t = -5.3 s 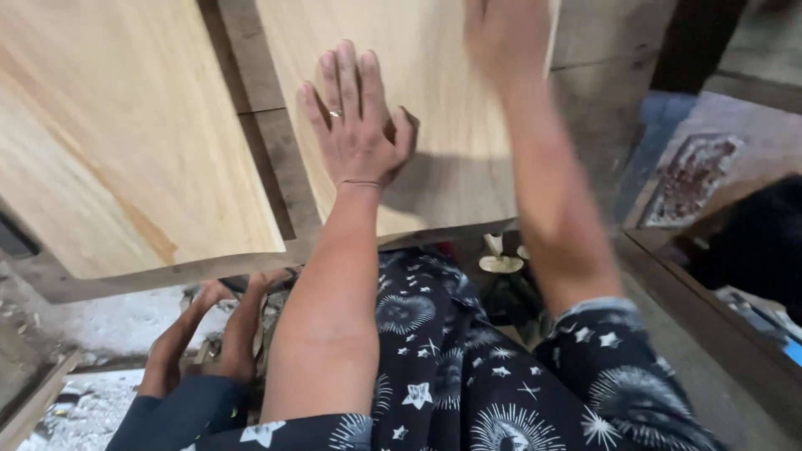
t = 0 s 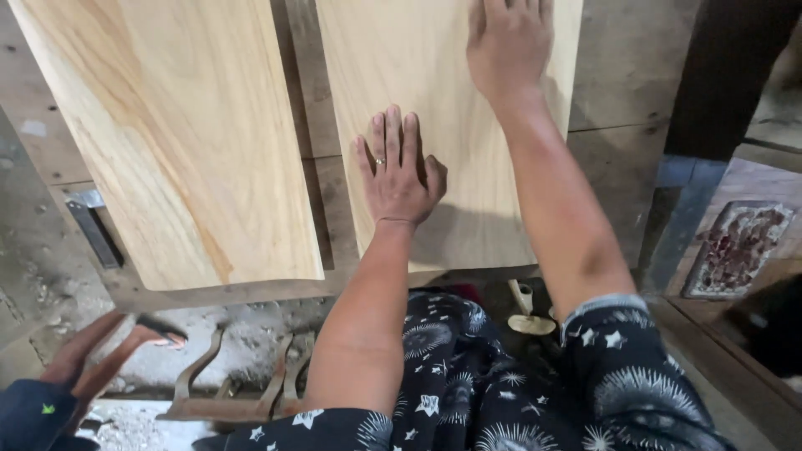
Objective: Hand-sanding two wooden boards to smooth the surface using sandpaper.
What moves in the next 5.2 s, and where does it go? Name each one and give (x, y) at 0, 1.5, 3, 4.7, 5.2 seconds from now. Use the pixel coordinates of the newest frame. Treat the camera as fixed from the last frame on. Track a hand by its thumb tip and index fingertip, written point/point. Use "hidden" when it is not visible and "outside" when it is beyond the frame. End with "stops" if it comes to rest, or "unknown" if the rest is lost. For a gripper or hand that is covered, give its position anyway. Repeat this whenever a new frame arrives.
reddish-brown sandpaper piece: hidden (540, 86) (442, 114) hidden (422, 117)
plain pale wooden board: (449, 88) (457, 112) (464, 104) (460, 136) (468, 122)
left hand: (431, 158)/(413, 113) (527, 144)/(556, 101) (471, 144)/(463, 105) unknown

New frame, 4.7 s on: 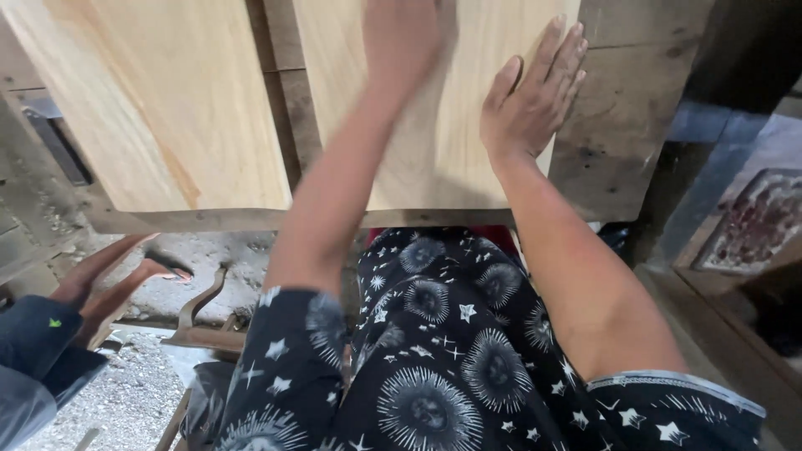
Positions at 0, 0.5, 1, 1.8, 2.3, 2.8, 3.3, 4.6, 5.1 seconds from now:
reddish-brown sandpaper piece: hidden (383, 13) (379, 129) (335, 70) outside outside outside outside outside
plain pale wooden board: (432, 44) (441, 24) (436, 29) outside (431, 17) (436, 19) (435, 24) (441, 19) (435, 17)
right hand: (521, 59)/(561, 23) (520, 58)/(562, 19) (516, 57)/(559, 18) (509, 64)/(549, 16) (507, 60)/(532, 12) stops

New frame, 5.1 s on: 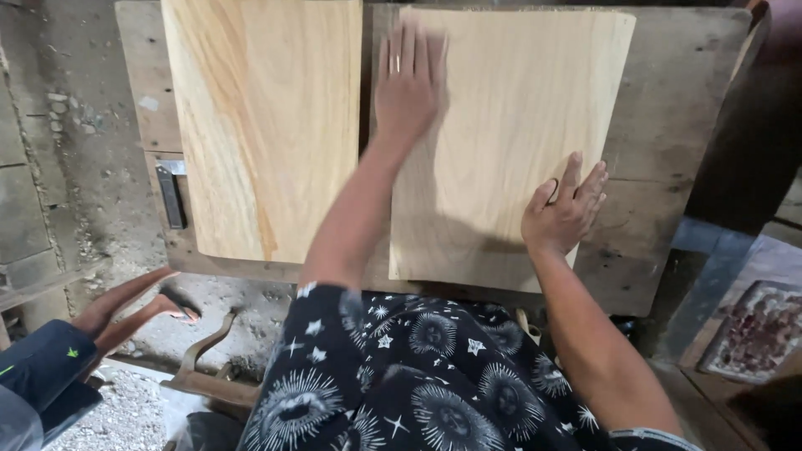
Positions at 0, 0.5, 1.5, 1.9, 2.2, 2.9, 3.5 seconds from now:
reddish-brown sandpaper piece: (421, 50) (423, 51) (421, 271) (414, 201) (416, 267) (419, 268) (414, 290)
plain pale wooden board: (501, 148) (502, 145) (492, 163) (493, 167) (494, 165) (488, 176) (491, 179)
left hand: (439, 69)/(420, 36) (431, 78)/(432, 44) (415, 281)/(421, 254) (405, 216)/(426, 184) (405, 279)/(414, 250) (412, 284)/(420, 252) (401, 305)/(408, 269)

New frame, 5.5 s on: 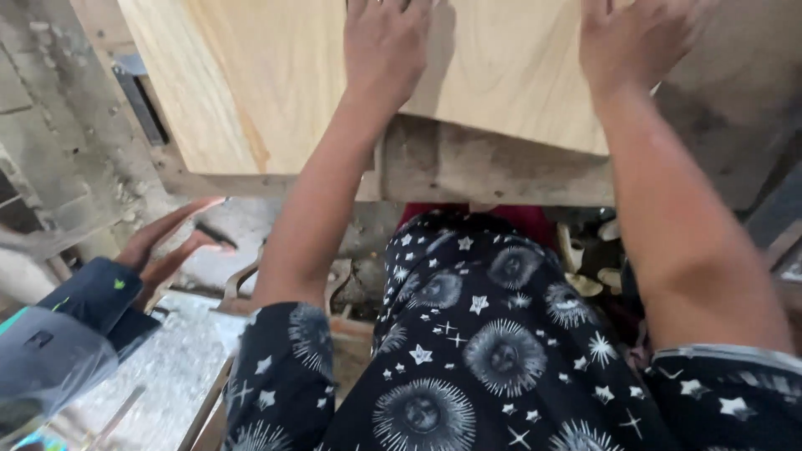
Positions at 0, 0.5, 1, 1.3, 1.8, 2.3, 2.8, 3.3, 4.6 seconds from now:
reddish-brown sandpaper piece: hidden (430, 139) outside outside (491, 192) (492, 155) (508, 124) hidden hidden
plain pale wooden board: hidden outside outside outside (530, 16) (537, 87) (527, 100) (519, 100) (526, 65)

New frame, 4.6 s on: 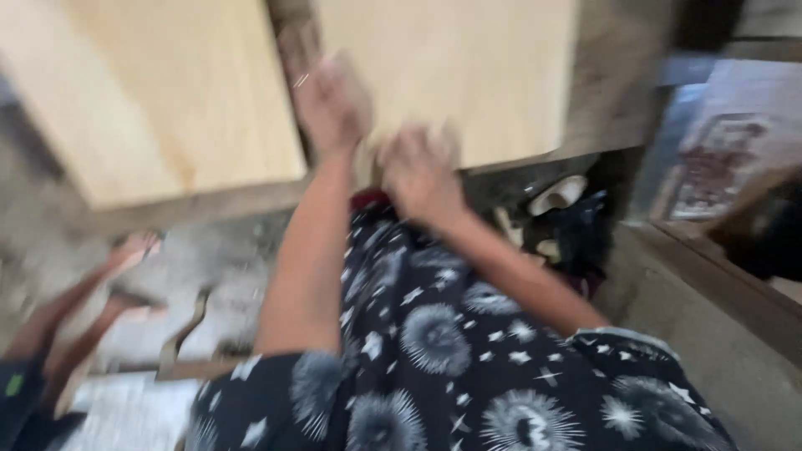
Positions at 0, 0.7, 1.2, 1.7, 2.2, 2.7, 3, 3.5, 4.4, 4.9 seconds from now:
reddish-brown sandpaper piece: hidden outside (433, 19) (457, 83) outside (489, 9) outside outside outside outside
plain pale wooden board: (445, 38) outside outside outside outside outside outside outside outside outside
left hand: (329, 58)/(299, 21) (336, 41)/(309, 9) (353, 23)/outside (368, 37)/outside (380, 32)/outside (391, 24)/outside (394, 29)/outside (396, 22)/outside stops
right hand: (385, 166)/(382, 136) (422, 6)/outside (408, 40)/(399, 4) (424, 102)/(425, 71) outside (453, 34)/outside outside (475, 12)/outside outside outside

